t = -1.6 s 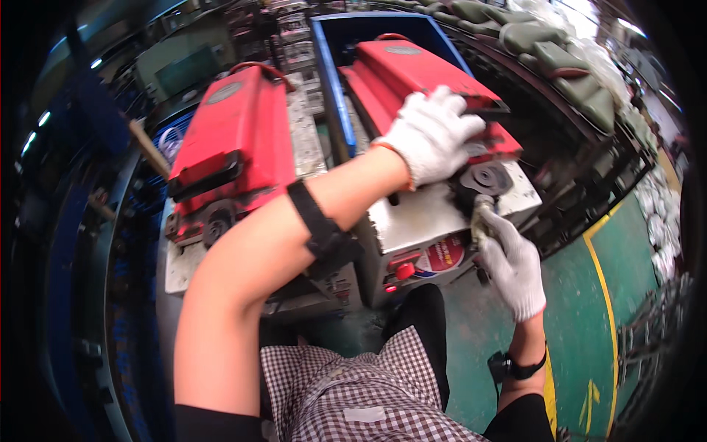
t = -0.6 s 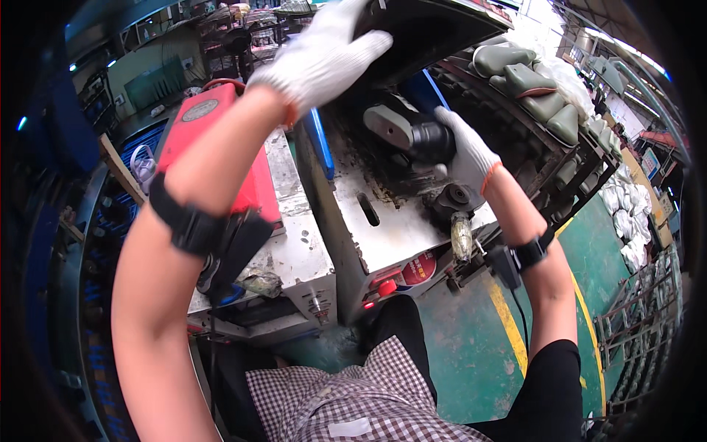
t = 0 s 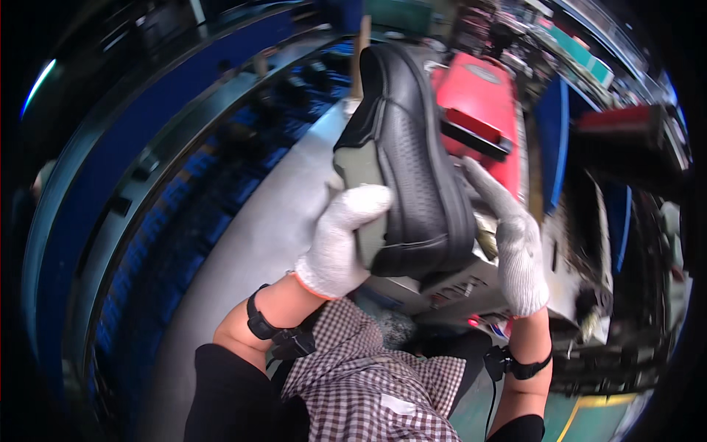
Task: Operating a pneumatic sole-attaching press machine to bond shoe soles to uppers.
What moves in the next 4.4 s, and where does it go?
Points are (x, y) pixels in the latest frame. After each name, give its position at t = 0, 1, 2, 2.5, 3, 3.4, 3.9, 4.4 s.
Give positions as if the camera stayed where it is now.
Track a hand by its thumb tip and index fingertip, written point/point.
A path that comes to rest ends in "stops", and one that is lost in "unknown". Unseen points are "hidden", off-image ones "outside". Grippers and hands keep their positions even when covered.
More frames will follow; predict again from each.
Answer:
black shoe on green last: (403, 166) (208, 162) (216, 162) stops
left hand: (375, 186)/(403, 160) (226, 164)/(204, 167) (274, 217)/(271, 203) (273, 216)/(270, 203) (273, 216)/(270, 203) (273, 216)/(270, 203) (191, 205)/(171, 212) (139, 219)/(150, 251)
right hand: (504, 213)/(479, 164) (461, 210)/(467, 176) (469, 215)/(473, 182) (468, 215)/(474, 183) (469, 214)/(474, 184) (468, 214)/(474, 184) (476, 212)/(477, 181) (484, 213)/(485, 183)

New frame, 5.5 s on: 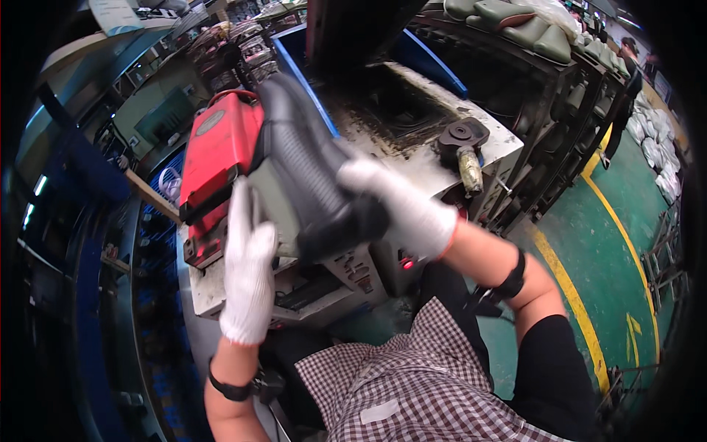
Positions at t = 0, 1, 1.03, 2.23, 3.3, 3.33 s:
red press lid with black handle: (359, 28) (372, 19) (382, 21) (373, 79) stops
black shoe on green last: (309, 171) (381, 84) (382, 84) hidden hidden hidden
left hand: (260, 223)/(242, 179) outside outside (390, 138)/(372, 110) (247, 180)/(228, 191) (247, 180)/(228, 191)
right hand: (348, 173)/(318, 146) (396, 104)/(395, 82) (403, 105)/(400, 86) (450, 100)/(447, 84) (409, 90)/(419, 98) (408, 89)/(419, 98)

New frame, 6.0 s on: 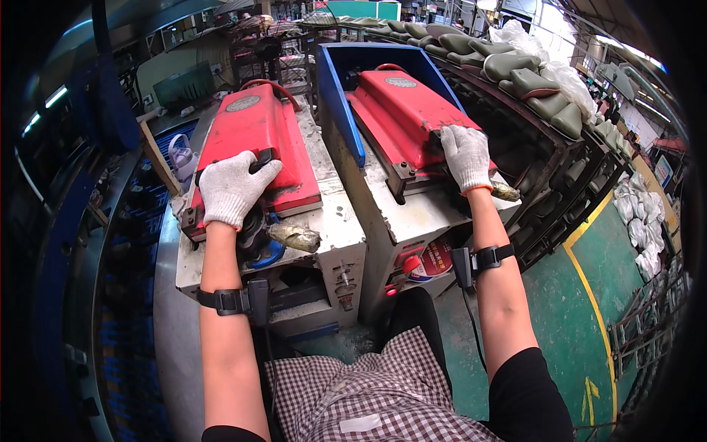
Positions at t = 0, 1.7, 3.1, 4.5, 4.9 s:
red press lid with black handle: (252, 144) (252, 144) (252, 144) (245, 154) (230, 85)
cam lock lever with taped handle: (281, 233) (281, 233) (281, 233) (233, 252) (233, 256)
right hand: (443, 131)/(447, 137) (443, 131)/(448, 137) (444, 130)/(449, 138) (235, 282)/(220, 262) (233, 174)/(237, 144)

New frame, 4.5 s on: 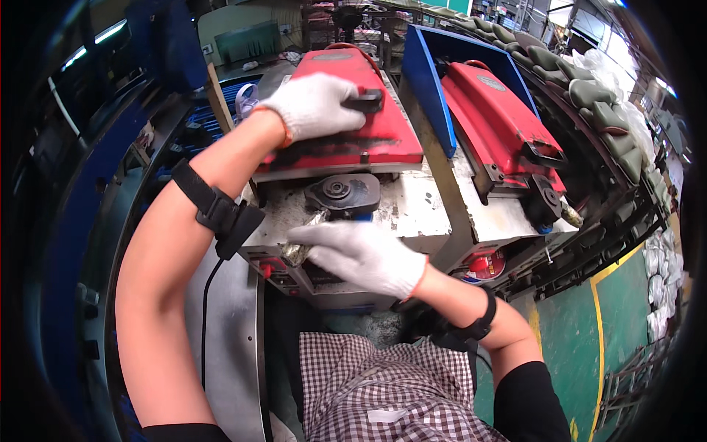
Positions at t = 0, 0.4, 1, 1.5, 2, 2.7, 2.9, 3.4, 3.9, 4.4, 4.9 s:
red press lid with black handle: (337, 116) (341, 38) (322, 38) (322, 38) (322, 38) (322, 38) (322, 38) (322, 38) (333, 32) (338, 109) (338, 113)
black shoe on green last: hidden (327, 117) (268, 137) (176, 247) (149, 248) (149, 248) (149, 248) hidden hidden hidden hidden
black shoe on green last: hidden hidden hidden (124, 358) (124, 358) (142, 348) (164, 287) (323, 113) (329, 103) hidden hidden
left hand: (357, 118)/(347, 103) (362, 22)/outside (245, 138)/(273, 123) (160, 231)/(162, 234) (124, 274)/(117, 285) (128, 355)/(131, 342) (143, 308)/(154, 278) (254, 89)/(212, 49) outside (375, 86)/(352, 99) (369, 146)/(354, 141)
right hand: (314, 253)/(298, 227) (317, 134)/(324, 104) (306, 115)/(295, 98) (398, 129)/(389, 98) (418, 142)/(410, 122) (354, 172)/(339, 149) (255, 221)/(242, 181) (330, 101)/(333, 87) (316, 123)/(332, 106) (329, 271)/(307, 261) (333, 230)/(314, 240)

